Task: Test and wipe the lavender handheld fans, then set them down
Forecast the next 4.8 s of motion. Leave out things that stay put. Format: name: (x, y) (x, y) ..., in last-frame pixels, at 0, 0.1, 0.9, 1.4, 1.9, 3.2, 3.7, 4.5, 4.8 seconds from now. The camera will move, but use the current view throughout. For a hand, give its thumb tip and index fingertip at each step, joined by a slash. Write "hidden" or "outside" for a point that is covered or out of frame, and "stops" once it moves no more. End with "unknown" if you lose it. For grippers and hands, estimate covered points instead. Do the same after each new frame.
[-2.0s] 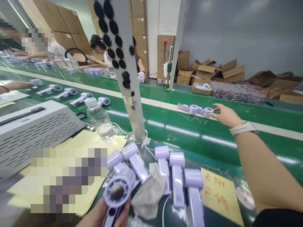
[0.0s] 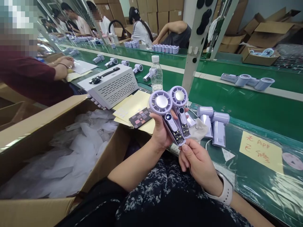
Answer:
lavender handheld fan: (166, 116) (163, 118) (162, 124) (173, 125) (184, 126) (186, 129) (187, 130) (193, 136) (191, 137)
lavender handheld fan: (180, 110) (177, 110) (176, 115) (198, 122) (214, 131) (209, 135) (208, 136) (213, 143) (215, 144)
white charging cable: (207, 144) (207, 145) (187, 170) (193, 168) stops
left hand: (151, 112)/(176, 121) (148, 111)/(172, 121) (145, 120)/(170, 128) (175, 131)/(175, 121) (192, 144)/(192, 130) (193, 139)/(189, 134) (195, 141)/(191, 133) (189, 135)/(187, 130) (200, 148)/(199, 136)
right hand: (182, 143)/(180, 153) (180, 146)/(177, 155) (183, 143)/(181, 154) (192, 137)/(188, 123) (215, 141)/(207, 135) (210, 141)/(202, 138) (211, 141)/(203, 138) (224, 142)/(211, 138) (226, 138)/(212, 137)

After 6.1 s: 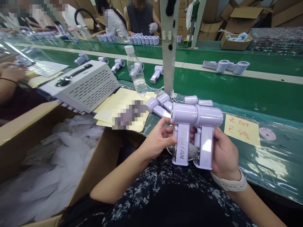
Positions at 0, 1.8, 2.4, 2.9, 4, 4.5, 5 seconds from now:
lavender handheld fan: (183, 131) (153, 131) (180, 147) (169, 136) (178, 131) (213, 119) hidden
lavender handheld fan: (207, 134) hidden (217, 152) (208, 146) (208, 131) (224, 128) hidden
left hand: (180, 139)/(175, 124) (156, 116)/(145, 92) (180, 148)/(184, 144) (181, 154)/(166, 114) (175, 122)/(168, 106) (196, 130)/(194, 110) (166, 115)/(164, 109)

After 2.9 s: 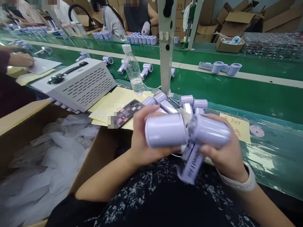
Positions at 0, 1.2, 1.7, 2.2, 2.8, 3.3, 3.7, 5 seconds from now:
lavender handheld fan: (166, 132) (174, 129) (208, 117) hidden hidden hidden hidden hidden
lavender handheld fan: (203, 142) (202, 128) (218, 126) hidden hidden hidden hidden hidden
lavender handheld fan: (150, 103) (150, 103) (150, 103) (156, 108) (145, 107) (144, 116) (136, 112) (140, 109)
lavender handheld fan: (172, 73) (172, 73) (172, 73) (172, 73) (173, 64) hidden (138, 113) (153, 103)
left hand: (177, 150)/(163, 112) (171, 120)/(165, 104) (192, 128)/(189, 108) (163, 114)/(161, 108) (162, 120)/(155, 109) (138, 107)/(157, 114) (122, 103)/(145, 110) (122, 103)/(150, 112)
right hand: (200, 146)/(201, 121) (207, 117)/(199, 107) (209, 128)/(222, 108) (241, 109)/(249, 103) (179, 87)/(180, 84) (190, 80)/(186, 76) (161, 125)/(159, 128) (156, 137)/(163, 147)

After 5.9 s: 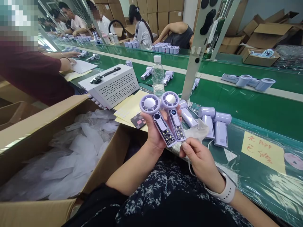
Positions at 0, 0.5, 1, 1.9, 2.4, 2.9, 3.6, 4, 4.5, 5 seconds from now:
lavender handheld fan: (157, 118) (160, 122) (173, 123) (189, 129) (184, 128) (182, 135) (179, 129) (175, 130) (167, 129) (179, 141)
lavender handheld fan: (173, 114) (177, 114) (176, 98) (233, 133) (227, 133) (224, 138) (222, 135) (214, 132) (187, 131) (194, 146)
white charging cable: (191, 172) (190, 174) (198, 165) stops
white wiping cloth: (198, 132) (198, 132) (198, 132) (198, 132) (198, 132) (198, 132) (198, 132) (198, 132) (193, 131) (206, 132)
left hand: (142, 108)/(165, 121) (145, 119)/(170, 127) (169, 132)/(170, 121) (198, 146)/(194, 134) (193, 144)/(190, 130) (191, 143)/(188, 136) (188, 139)/(185, 130) (167, 121)/(182, 133) (159, 119)/(176, 133) (171, 128)/(183, 150)
right hand: (182, 142)/(183, 154) (184, 141)/(183, 155) (183, 125)/(174, 119) (213, 140)/(205, 135) (211, 142)/(202, 137) (212, 141)/(203, 142) (208, 139)/(201, 140) (202, 141)/(193, 136) (196, 131)/(194, 134) (197, 141)/(190, 118)

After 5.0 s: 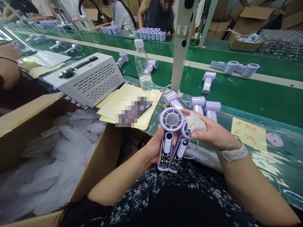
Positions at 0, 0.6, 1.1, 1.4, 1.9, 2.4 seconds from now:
lavender handheld fan: (169, 136) (165, 131) (165, 125) (177, 124) (190, 132) (181, 123)
lavender handheld fan: (182, 144) (185, 139) (186, 123) (206, 125) (232, 132) (227, 131)
white wiping cloth: (195, 124) (193, 110) (201, 113) stops
left hand: (159, 123)/(173, 145) (155, 120)/(170, 142) (165, 125)/(174, 121) (174, 122)/(184, 116) (197, 144)/(195, 128) (179, 113)/(187, 125)
right hand: (187, 134)/(179, 110) (197, 104)/(186, 104) (187, 130)/(181, 120) (205, 128)/(196, 120) (223, 122)/(209, 130) (226, 123)/(211, 124)

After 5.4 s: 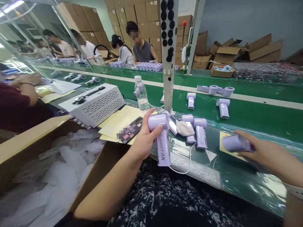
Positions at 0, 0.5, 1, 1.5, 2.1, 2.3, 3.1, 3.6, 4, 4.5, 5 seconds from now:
lavender handheld fan: (161, 136) (220, 158) (242, 140) (232, 139) outside outside hidden hidden hidden hidden hidden
lavender handheld fan: (239, 146) outside outside outside outside hidden hidden hidden hidden hidden hidden
lavender handheld fan: (223, 107) (223, 107) (223, 107) (223, 107) (223, 107) (244, 101) (170, 122) (141, 125) (146, 126) (146, 129) (146, 133)
lavender handheld fan: (191, 100) (191, 100) (191, 100) (191, 100) (191, 100) (191, 100) (181, 112) (144, 117) (150, 118) (153, 122) (151, 124)
white charging cable: (181, 173) (181, 173) (181, 173) (181, 173) (181, 173) (181, 173) (181, 173) (178, 172) (178, 176) (191, 151) (180, 180)
left hand: (165, 123)/(154, 110) (215, 175)/(226, 147) (185, 142)/(188, 133) (184, 140)/(186, 134) (166, 142)/(167, 139) (166, 143)/(168, 140) (169, 125)/(176, 119) (133, 127)/(146, 123) (126, 120)/(150, 127) (128, 123)/(152, 130) (125, 131)/(152, 135)
right hand: (237, 149)/(237, 135) (200, 172)/(201, 143) (246, 139)/(228, 134) (238, 134)/(219, 136) (293, 144)/(294, 136) (234, 116)/(237, 113) (177, 138)/(177, 127) (161, 145)/(163, 145) (161, 151)/(164, 159) (163, 153)/(164, 162) (166, 148)/(169, 160)

